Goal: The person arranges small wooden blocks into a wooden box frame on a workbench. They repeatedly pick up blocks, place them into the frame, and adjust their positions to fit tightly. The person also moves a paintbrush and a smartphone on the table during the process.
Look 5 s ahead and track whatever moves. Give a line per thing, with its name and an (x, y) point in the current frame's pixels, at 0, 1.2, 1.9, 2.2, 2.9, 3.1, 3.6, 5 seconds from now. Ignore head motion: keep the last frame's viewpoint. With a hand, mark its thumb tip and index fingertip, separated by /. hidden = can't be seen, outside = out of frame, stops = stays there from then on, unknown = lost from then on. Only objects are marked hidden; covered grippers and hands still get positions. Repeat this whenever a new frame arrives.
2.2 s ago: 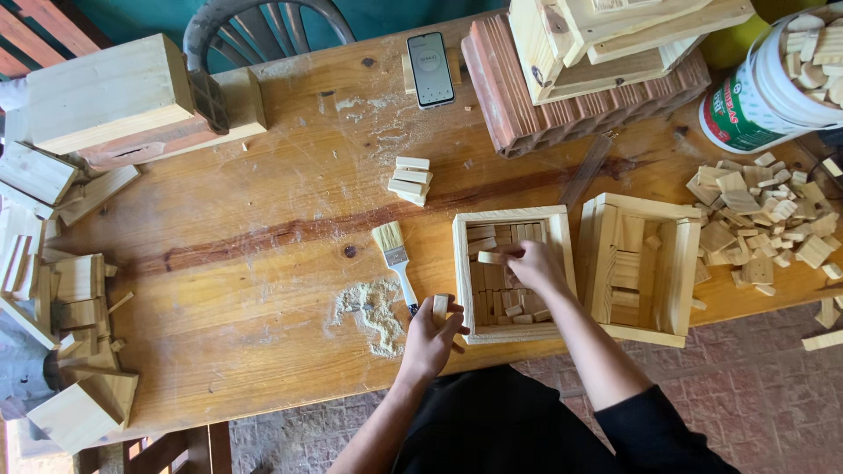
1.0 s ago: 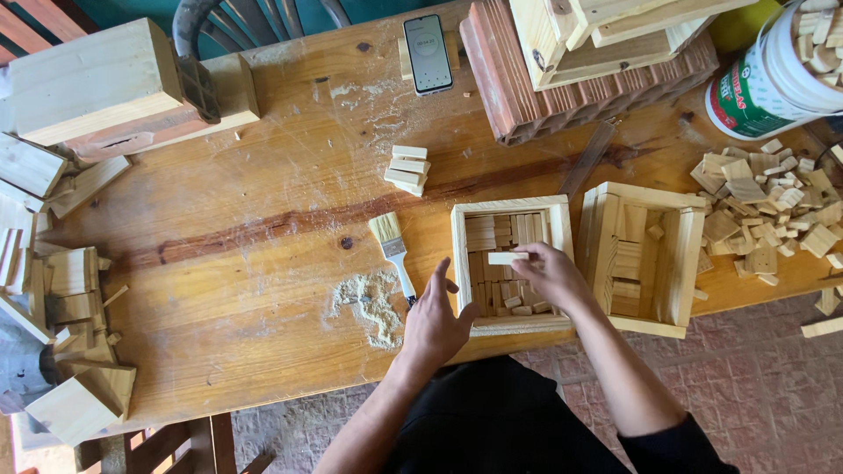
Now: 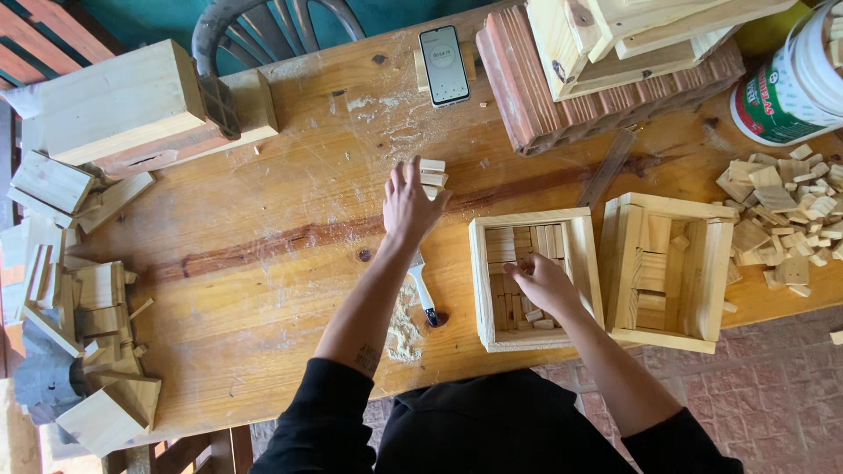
small wooden block: (431, 166) (521, 268) (536, 233) (531, 232) stops
small wooden block: (432, 179) hidden (482, 327) (476, 328) (506, 309) (523, 272) (523, 245) (528, 239)
small wooden block: (429, 192) hidden (474, 337) (469, 336) (493, 331) (495, 333) (489, 348) (540, 252)
left hand: (447, 192)/(413, 155) (526, 285)/(520, 259) (493, 335)/(476, 306) (486, 334)/(469, 306) (495, 308)/(507, 305) (499, 317)/(507, 305) (493, 332)/(503, 326) (480, 307)/(476, 301)
right hand: (505, 270)/(516, 277) (531, 280)/(532, 273) (546, 240)/(551, 232) (536, 247)/(559, 233) (510, 318)/(507, 304) (525, 284)/(529, 274) (535, 271)/(530, 233) (548, 273)/(543, 270)

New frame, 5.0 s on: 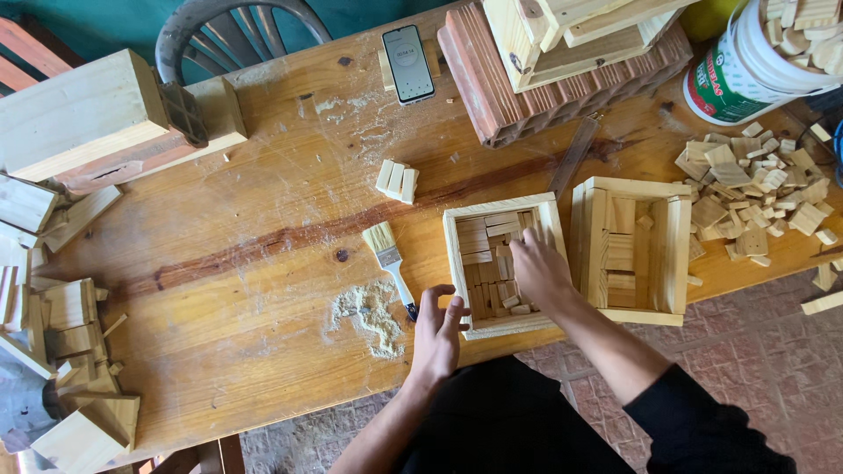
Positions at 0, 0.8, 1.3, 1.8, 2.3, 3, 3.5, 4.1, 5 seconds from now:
small wooden block: (410, 184) (410, 184) (410, 177) (457, 206) (491, 278) (509, 250) (508, 254) (505, 253) hidden
small wooden block: (396, 179) (396, 179) (402, 173) (451, 202) (483, 274) (462, 290) (463, 296) (469, 306) (528, 259)
small wooden block: (385, 175) (385, 175) (394, 169) (444, 202) (476, 273) (453, 293) (453, 300) (459, 307) hidden
left hand: (456, 295)/(453, 291) (404, 209)/(381, 194) (417, 192)/(388, 170) (463, 222)/(442, 198) (513, 299)/(497, 275) (475, 305)/(465, 284) (470, 310)/(463, 291) (479, 318)/(469, 302) (511, 301)/(496, 289)
right hand: (524, 260)/(519, 257) (506, 242)/(499, 227) (498, 249)/(501, 238) (514, 246)/(508, 239) (496, 277)/(492, 272) (520, 259)/(518, 240) (508, 269)/(519, 249) (492, 265)/(500, 264) (524, 270)/(536, 275)

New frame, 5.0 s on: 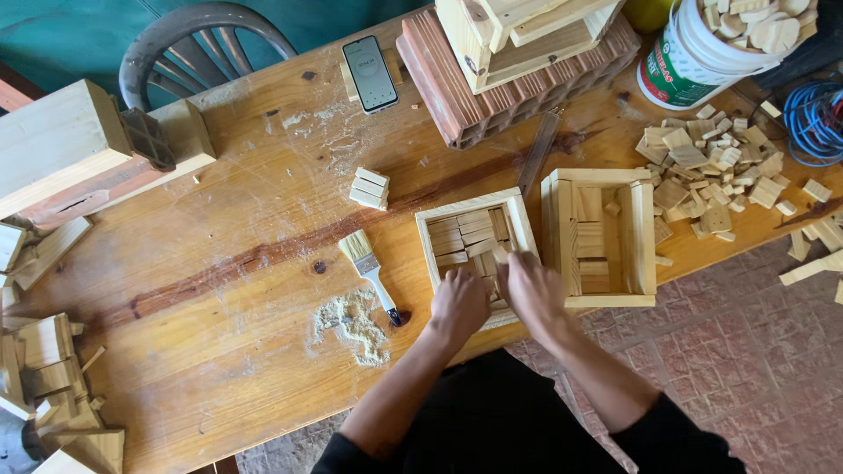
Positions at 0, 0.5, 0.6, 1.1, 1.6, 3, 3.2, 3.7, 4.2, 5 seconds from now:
small wooden block: (501, 255) (490, 225) (483, 227) (500, 223) stops
small wooden block: hidden hidden hidden hidden hidden (491, 254) (493, 244) (496, 220) (495, 220) hidden
left hand: (489, 298)/(474, 288) (485, 292)/(465, 277) (482, 290)/(469, 278) (474, 311)/(461, 292) (479, 301)/(469, 301) (471, 274)/(481, 247) (463, 277)/(470, 265) (468, 280)/(468, 275) stops
right hand: (498, 267)/(510, 270) (492, 234)/(498, 245) (486, 233)/(492, 248) (494, 231)/(483, 248) (484, 238)/(500, 238) (503, 280)/(502, 282) (500, 251)/(500, 257) (496, 242)/(503, 249) (497, 242)/(505, 234) (491, 229)/(497, 223)

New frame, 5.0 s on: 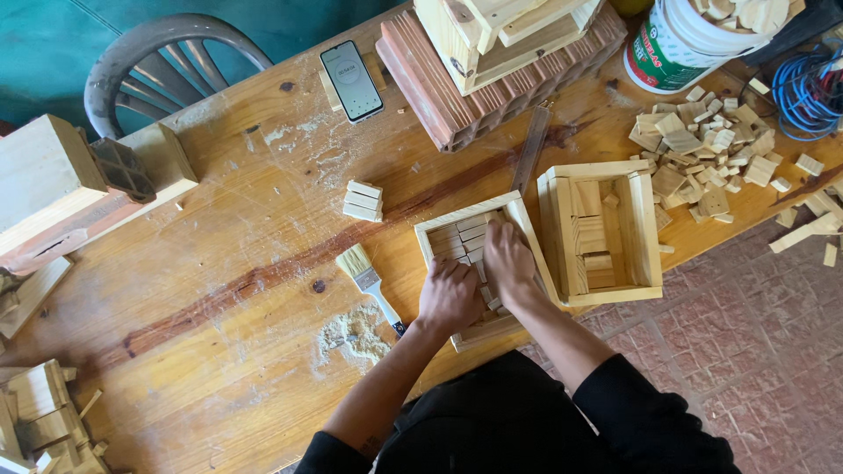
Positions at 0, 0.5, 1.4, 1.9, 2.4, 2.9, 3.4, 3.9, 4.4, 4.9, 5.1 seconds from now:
left hand: (473, 290)/(472, 285) (474, 290)/(470, 288) (474, 290)/(471, 285) (487, 279)/(502, 239) (484, 282)/(493, 247) (486, 268)/(487, 245) (481, 272)/(481, 250) (483, 289)/(482, 266) (484, 269)/(477, 256) (478, 260)/(475, 250) (478, 254)/(469, 243)
right hand: (492, 233)/(497, 226) (493, 228)/(497, 223) (496, 238)/(501, 221) (511, 274)/(518, 259) (504, 253)/(507, 245) (494, 240)/(498, 221) (497, 244)/(499, 233) (493, 281)/(493, 273) (512, 310)/(511, 310) stops

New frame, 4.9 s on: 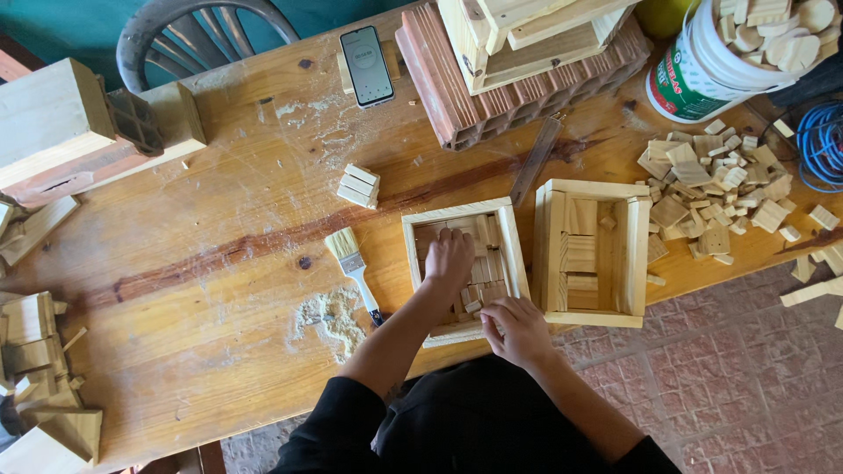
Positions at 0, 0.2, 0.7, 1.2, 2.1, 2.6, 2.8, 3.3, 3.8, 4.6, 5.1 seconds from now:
small wooden block: hidden hidden hidden hidden (360, 173) (360, 173) (360, 173) (360, 173) (370, 178) (426, 190) (426, 190)
small wooden block: hidden hidden hidden hidden (356, 184) (356, 184) (356, 184) (356, 184) (365, 190) (462, 253) (477, 225)
left hand: (463, 260)/(461, 250) (464, 255)/(456, 243) (484, 250)/(474, 236) (486, 248)/(475, 255) (483, 287)/(476, 288) (489, 263)/(480, 271) (473, 287)/(463, 286) (390, 206)/(374, 190) (379, 189)/(358, 162) (464, 278)/(465, 248) (479, 254)/(479, 240)

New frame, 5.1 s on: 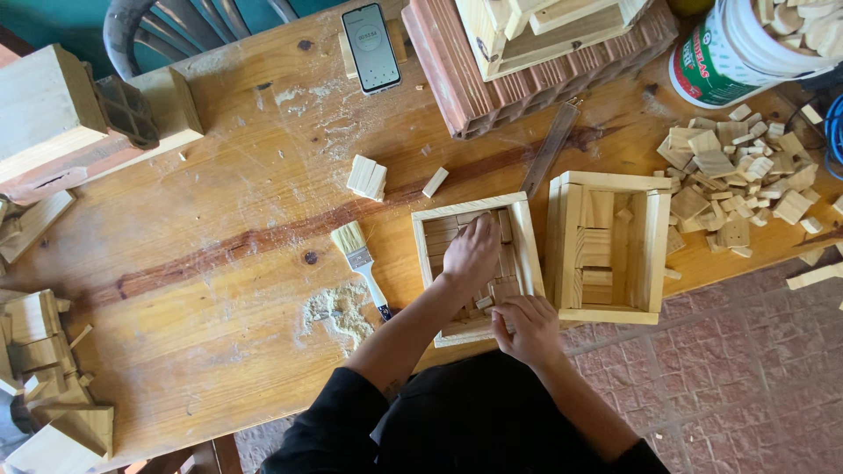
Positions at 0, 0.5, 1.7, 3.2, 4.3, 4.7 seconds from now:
small wooden block: (435, 182) (435, 182) (435, 182) (435, 182) (420, 189) (379, 266)
small wooden block: hidden hidden hidden hidden (460, 274) (434, 243)
left hand: (492, 249)/(492, 235) (503, 246)/(504, 243) (496, 250)/(498, 233) (500, 256)/(496, 252) (428, 199)/(417, 190) (388, 277)/(377, 271)
right hand: (497, 312)/(495, 312) (498, 311)/(498, 314) (500, 313)/(499, 315) (497, 313)/(496, 315) (462, 266)/(480, 264) (443, 251)/(446, 246)

